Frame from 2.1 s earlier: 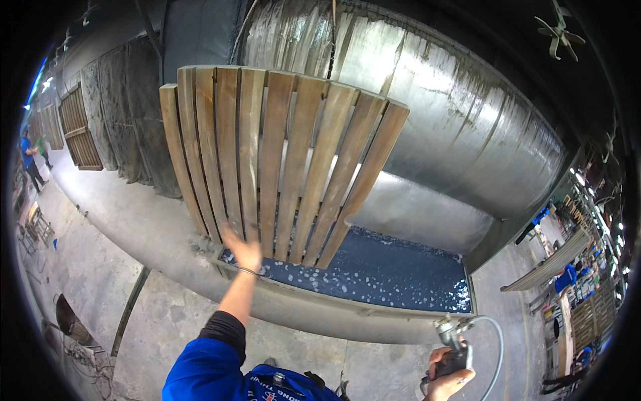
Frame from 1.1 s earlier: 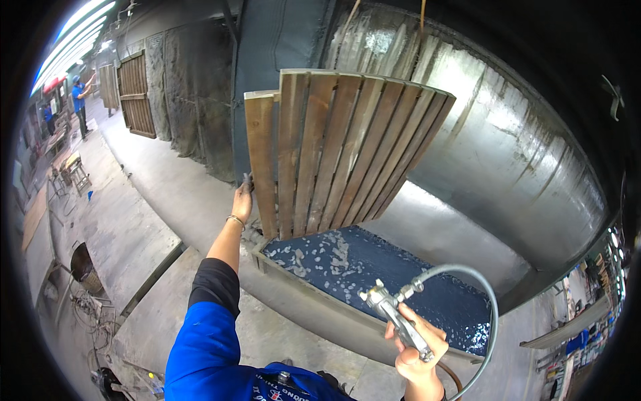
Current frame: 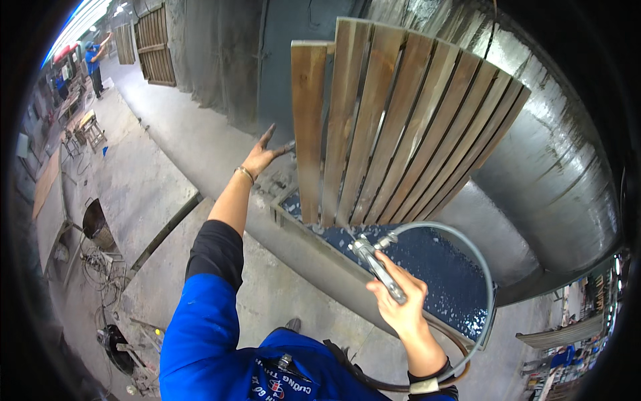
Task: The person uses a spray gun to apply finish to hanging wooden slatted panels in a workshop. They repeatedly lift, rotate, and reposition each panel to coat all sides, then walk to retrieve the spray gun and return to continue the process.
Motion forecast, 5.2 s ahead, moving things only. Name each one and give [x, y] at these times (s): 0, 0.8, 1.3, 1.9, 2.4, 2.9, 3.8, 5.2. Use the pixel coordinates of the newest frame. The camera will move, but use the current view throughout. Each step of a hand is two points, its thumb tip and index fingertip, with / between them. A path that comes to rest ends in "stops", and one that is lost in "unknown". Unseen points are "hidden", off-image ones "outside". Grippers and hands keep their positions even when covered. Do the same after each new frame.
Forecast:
metal spray gun with hose: [376, 266] [392, 273] [463, 269] [550, 250] [461, 257] [451, 281] [528, 248] [347, 144]
wooden slatted panel: [396, 135] [370, 104] [375, 110] [384, 113] [377, 113] [399, 107] [319, 72] [307, 71]
left hand: [290, 147]/[273, 126] [263, 126]/[263, 121] [251, 127]/[252, 131] [234, 131]/[237, 137] [228, 140]/[227, 143] [262, 177]/[262, 170] [361, 177]/[351, 164] [217, 81]/[228, 87]
right hand: [360, 285]/[380, 253] [382, 279]/[395, 260] [461, 287]/[464, 263] [559, 282]/[548, 240] [463, 253]/[453, 269] [456, 282]/[445, 285] [556, 280]/[533, 240] [319, 174]/[372, 149]

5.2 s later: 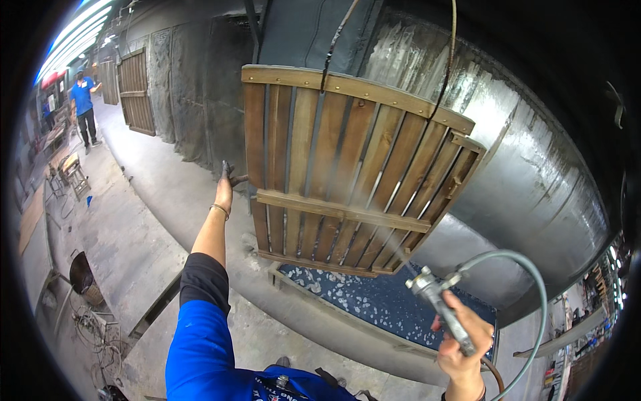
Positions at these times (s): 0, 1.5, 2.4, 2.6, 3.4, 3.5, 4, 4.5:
metal spray gun with hose: [439, 304] [413, 358] outside outside outside outside outside hidden
wooden slatted panel: [346, 175] [327, 177] [363, 225] stops
left hand: [224, 163]/[233, 166] [199, 203]/[217, 204] [310, 315]/[311, 320] [383, 372]/[382, 371] outside outside [500, 370]/[504, 362] [523, 346]/[525, 336]
right hand: [438, 347]/[448, 295] [410, 359]/[410, 353] outside outside outside outside outside unknown

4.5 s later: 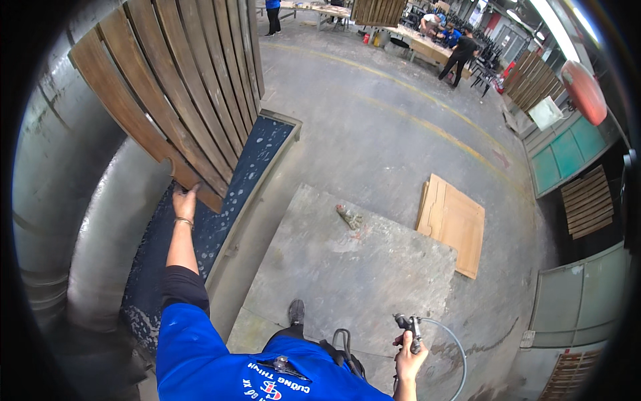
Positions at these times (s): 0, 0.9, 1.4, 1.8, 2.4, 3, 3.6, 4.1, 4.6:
metal spray gun with hose: [411, 330] [466, 336] [489, 354] [487, 356] [474, 361] [464, 370] [412, 346] [502, 329] [438, 248]
wooden slatted panel: [180, 95] [410, 258] [422, 253] [452, 234] [450, 279] [349, 281] [196, 170] [175, 120] [184, 93]
left hand: [198, 184]/[187, 174] [433, 295]/[404, 274] [589, 279]/[571, 254] [615, 278]/[605, 258] [567, 310]/[556, 292] [348, 295]/[335, 290] [232, 232]/[240, 233] [237, 201]/[238, 200] [257, 163]/[255, 170]
right hand: [408, 331]/[399, 339] [475, 342]/[458, 334] [501, 359]/[481, 351] [498, 359]/[481, 353] [485, 363]/[467, 359] [472, 379]/[458, 364] [421, 364]/[410, 335] [515, 381]/[510, 301] [447, 265]/[431, 236]

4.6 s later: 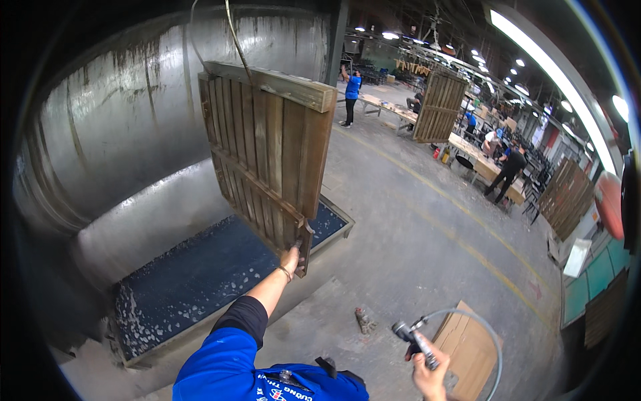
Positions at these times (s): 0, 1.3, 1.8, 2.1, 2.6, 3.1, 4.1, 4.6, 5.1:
metal spray gun with hose: [415, 342] [376, 241] [240, 170] [291, 154] [364, 256] [257, 260] [240, 272] [279, 244] [322, 226]
wooden slatted panel: [265, 160] [240, 153] [228, 154] [229, 156] [241, 166] [210, 168] [207, 201] [209, 190] [213, 185]
left hand: [300, 240]/[297, 246] [154, 174]/[147, 173] [155, 183]/[150, 179] [155, 186]/[152, 181] [175, 236]/[172, 233] [181, 245]/[179, 243] [162, 250]/[163, 252] stops
right hand: [416, 355]/[414, 333] [402, 238]/[382, 228] [243, 149]/[244, 172] [288, 133]/[301, 160] [379, 249]/[376, 245] [249, 276]/[269, 260] [234, 301]/[240, 262] [271, 268]/[282, 240] [322, 232]/[325, 224]

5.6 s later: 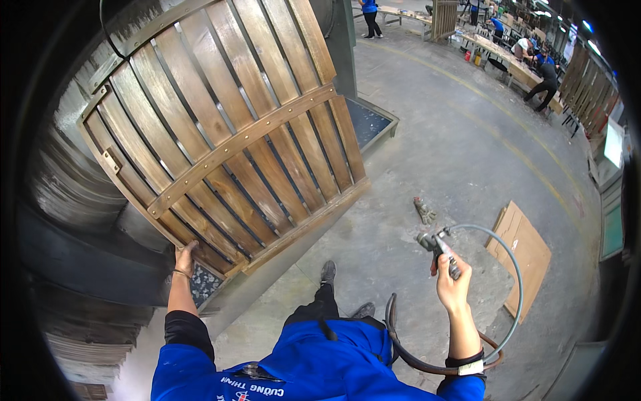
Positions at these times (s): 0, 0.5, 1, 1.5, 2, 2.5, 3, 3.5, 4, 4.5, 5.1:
metal spray gun with hose: [440, 252] [418, 224] [389, 212] [366, 230] [343, 256] [362, 242] [398, 179] [315, 64] [302, 58] [400, 68] [534, 228]
wooden slatted panel: [230, 135] [210, 126] [208, 125] [207, 122] [203, 127] [206, 130] [205, 123] [198, 119] [200, 111] [205, 116] [447, 114]
left hand: [195, 242]/[190, 234] [203, 241]/[197, 236] [200, 244]/[193, 238] [202, 245]/[195, 239] [206, 244]/[196, 238] [205, 245]/[196, 239] [198, 248]/[194, 244] [203, 245]/[194, 241] [204, 240]/[195, 236] [212, 245]/[179, 264] [329, 269]/[322, 263]
right hand: [439, 251]/[437, 243] [413, 230]/[417, 213] [381, 229]/[389, 202] [354, 253]/[363, 220] [335, 282]/[339, 244] [355, 252]/[360, 234] [393, 180]/[398, 175] [341, 69]/[319, 56] [311, 75]/[319, 37] [425, 108]/[410, 48] [555, 255]/[544, 202]

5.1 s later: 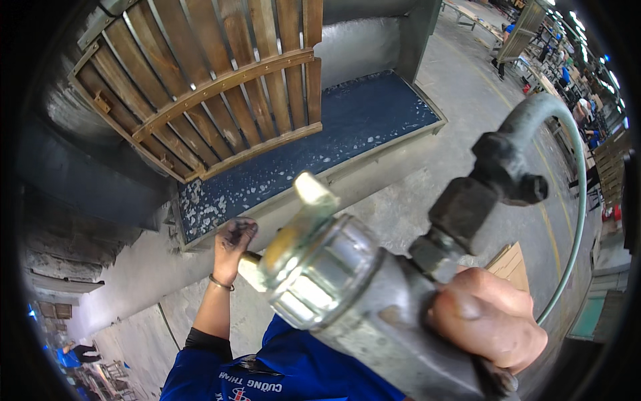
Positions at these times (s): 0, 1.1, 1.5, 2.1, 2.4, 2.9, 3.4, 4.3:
metal spray gun with hose: [386, 321] [475, 175] [460, 145] [395, 102] [428, 36] [362, 55] [270, 141] [156, 233]
wooden slatted panel: [210, 85] [163, 92] [166, 86] [169, 84] [178, 81] [181, 79] [185, 77] [175, 83]
left hand: [255, 229]/[253, 221] [136, 165]/[113, 169] [132, 171]/[116, 167] [131, 171]/[114, 168] [135, 168]/[117, 168] [138, 165]/[118, 166] [141, 162]/[122, 164] [121, 171]/[134, 161]
right hand: [392, 388]/[448, 290] [515, 215]/[472, 152] [489, 154]/[455, 120] [390, 95]/[385, 93] [426, 53]/[419, 23] [366, 70]/[372, 26] [258, 192]/[296, 105] [156, 296]/[173, 195]

